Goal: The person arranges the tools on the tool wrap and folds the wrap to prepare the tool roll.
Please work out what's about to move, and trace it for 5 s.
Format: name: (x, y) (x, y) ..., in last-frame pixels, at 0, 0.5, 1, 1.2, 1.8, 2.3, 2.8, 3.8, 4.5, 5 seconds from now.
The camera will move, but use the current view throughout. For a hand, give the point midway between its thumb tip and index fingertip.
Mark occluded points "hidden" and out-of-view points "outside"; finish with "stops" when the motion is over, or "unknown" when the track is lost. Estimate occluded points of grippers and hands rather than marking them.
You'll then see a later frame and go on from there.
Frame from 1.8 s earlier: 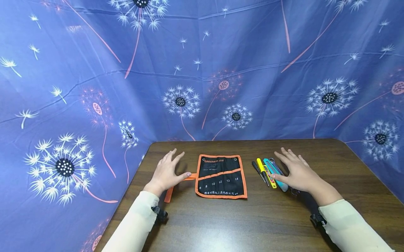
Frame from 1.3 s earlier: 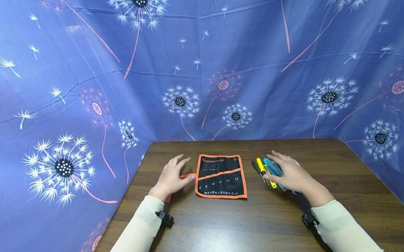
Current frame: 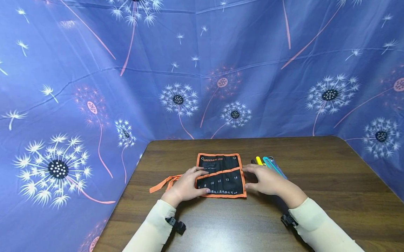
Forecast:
black and orange tool wrap: (220, 175) (220, 175) (220, 175) (220, 176) (221, 178) (221, 179) (222, 180) (223, 182) stops
right hand: (247, 179) (247, 189) (247, 194) (247, 196) (243, 203) (241, 187) (247, 180) (247, 188) (245, 192) (245, 188)

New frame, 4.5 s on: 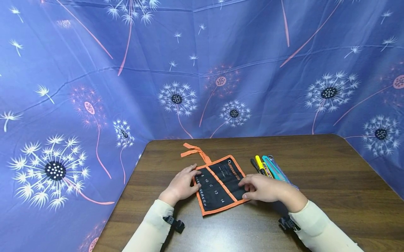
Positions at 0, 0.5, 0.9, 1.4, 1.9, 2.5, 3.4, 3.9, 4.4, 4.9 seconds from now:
silver combination wrench: (282, 172) (282, 172) (282, 172) (282, 172) (282, 172) (282, 172) (282, 172) (288, 173) (290, 173) (291, 172)
left hand: (205, 180) (214, 190) (215, 193) (216, 193) (215, 192) (222, 195) (230, 203) stops
right hand: (245, 192) (244, 188) (245, 190) (245, 193) (245, 191) (253, 179) (281, 168) (290, 173) stops

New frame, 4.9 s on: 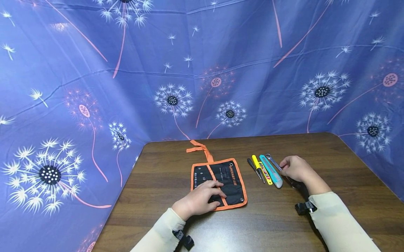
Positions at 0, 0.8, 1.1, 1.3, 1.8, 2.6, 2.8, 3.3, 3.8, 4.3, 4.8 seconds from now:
silver combination wrench: (282, 170) (282, 170) (282, 167) (282, 165) (282, 161) (274, 159) (270, 159) (256, 167) (246, 175) (239, 186) (243, 192)
right hand: (287, 172) (288, 173) (289, 171) (289, 168) (288, 164) (280, 161) (277, 162) (267, 169) (258, 177) (252, 187) (253, 193)

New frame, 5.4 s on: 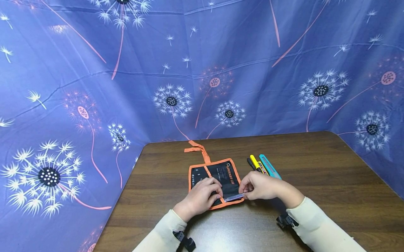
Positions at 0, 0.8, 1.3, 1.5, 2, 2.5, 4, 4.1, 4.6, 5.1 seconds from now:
silver combination wrench: (237, 197) (236, 199) (235, 196) (237, 194) (236, 192) (235, 193) (229, 199) stops
right hand: (248, 198) (240, 202) (243, 199) (244, 196) (246, 194) (250, 194) (243, 201) (242, 202) (241, 205) (242, 206)

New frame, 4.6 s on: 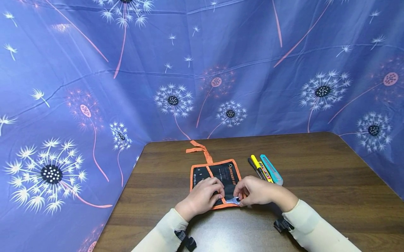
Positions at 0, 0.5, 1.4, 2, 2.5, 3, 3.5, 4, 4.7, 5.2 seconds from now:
right hand: (242, 205) (243, 206) (250, 187) (271, 173) (279, 174) (283, 173) stops

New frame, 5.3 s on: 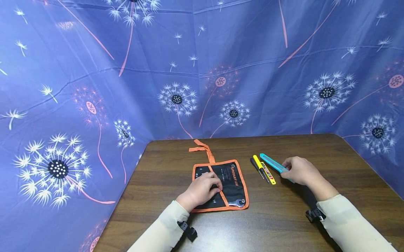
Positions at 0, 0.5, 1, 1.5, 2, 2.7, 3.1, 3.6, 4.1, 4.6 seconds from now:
teal utility knife: (277, 167) (271, 165) (259, 167) (250, 173) (244, 179) (242, 187) (240, 188) (236, 189) (234, 191) (232, 191)
right hand: (289, 173) (284, 172) (273, 173) (264, 177) (258, 182) (256, 189) (253, 190) (247, 191) (244, 192) (242, 193)

